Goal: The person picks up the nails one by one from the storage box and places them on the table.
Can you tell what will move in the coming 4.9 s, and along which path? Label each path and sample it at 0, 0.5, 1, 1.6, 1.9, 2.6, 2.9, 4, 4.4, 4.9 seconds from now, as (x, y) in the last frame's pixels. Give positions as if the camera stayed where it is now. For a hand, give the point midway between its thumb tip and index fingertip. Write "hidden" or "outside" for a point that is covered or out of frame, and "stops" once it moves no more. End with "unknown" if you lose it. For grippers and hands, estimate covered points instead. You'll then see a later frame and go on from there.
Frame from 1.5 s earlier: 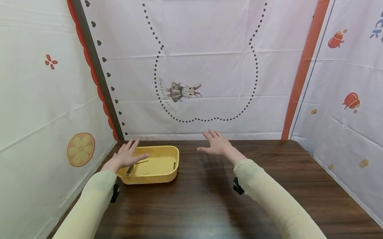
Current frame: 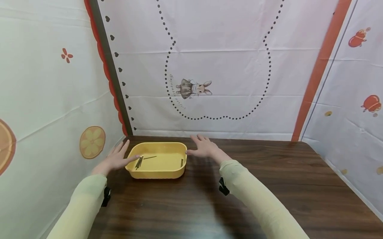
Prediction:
yellow plastic storage box: (156, 160) (156, 160) (156, 160) (156, 160) (158, 159) (160, 159) (161, 160) (170, 162) (172, 163) (175, 164)

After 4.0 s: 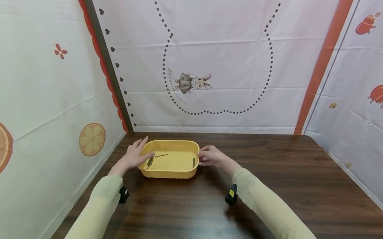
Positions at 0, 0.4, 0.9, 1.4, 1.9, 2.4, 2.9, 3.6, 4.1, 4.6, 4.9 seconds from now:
yellow plastic storage box: (169, 159) (171, 159) (175, 160) (179, 161) (182, 162) (187, 164) (191, 165) (196, 169) (201, 171) (206, 175) (210, 177)
left hand: (148, 145) (152, 145) (157, 143) (164, 144) (170, 145) (175, 145) (181, 147) (187, 151) (192, 155) (196, 159) (200, 162)
right hand: (195, 154) (198, 156) (203, 156) (207, 156) (210, 157) (215, 158) (220, 160) (226, 163) (230, 166) (236, 169) (240, 172)

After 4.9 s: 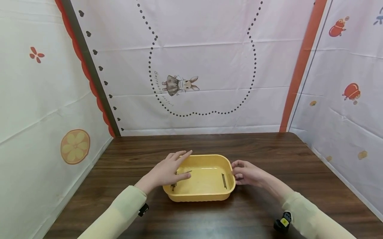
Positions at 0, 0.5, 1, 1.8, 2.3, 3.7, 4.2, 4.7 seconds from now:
left hand: (189, 164) (192, 168) (193, 174) (197, 178) (202, 178) (214, 176) (221, 175) (227, 180)
right hand: (229, 171) (232, 173) (233, 175) stops

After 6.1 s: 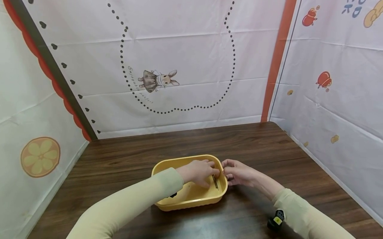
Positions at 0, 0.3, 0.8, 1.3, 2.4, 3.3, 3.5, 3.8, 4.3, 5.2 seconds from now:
dark metal nail: (215, 181) (215, 181) (213, 183) (214, 185) (212, 184) (210, 174) (210, 170) (207, 163) (201, 158) (187, 157)
left hand: (211, 184) (210, 183) (211, 183) (213, 185) (211, 185) (207, 172) (205, 169) (202, 162) (198, 159) (181, 157)

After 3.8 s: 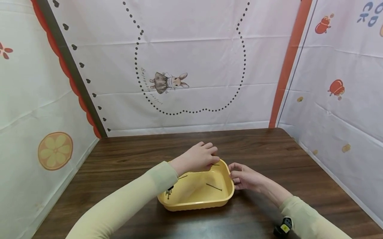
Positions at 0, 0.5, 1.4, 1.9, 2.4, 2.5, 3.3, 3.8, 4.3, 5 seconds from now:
dark metal nail: (215, 165) (209, 160) (195, 158) (178, 158) (164, 156) (162, 157) (141, 167) (135, 172) (128, 179) (122, 188)
left hand: (210, 164) (206, 161) (190, 158) (171, 161) (157, 160) (155, 161) (135, 173) (129, 180) (122, 186) (117, 195)

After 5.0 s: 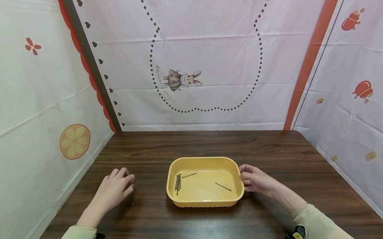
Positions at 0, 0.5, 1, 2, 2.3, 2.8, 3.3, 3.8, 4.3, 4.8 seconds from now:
dark metal nail: (133, 181) (130, 186) (130, 189) (129, 191) stops
left hand: (129, 187) (126, 192) (124, 194) (123, 197) (123, 198) (123, 198) (123, 198) (125, 194) stops

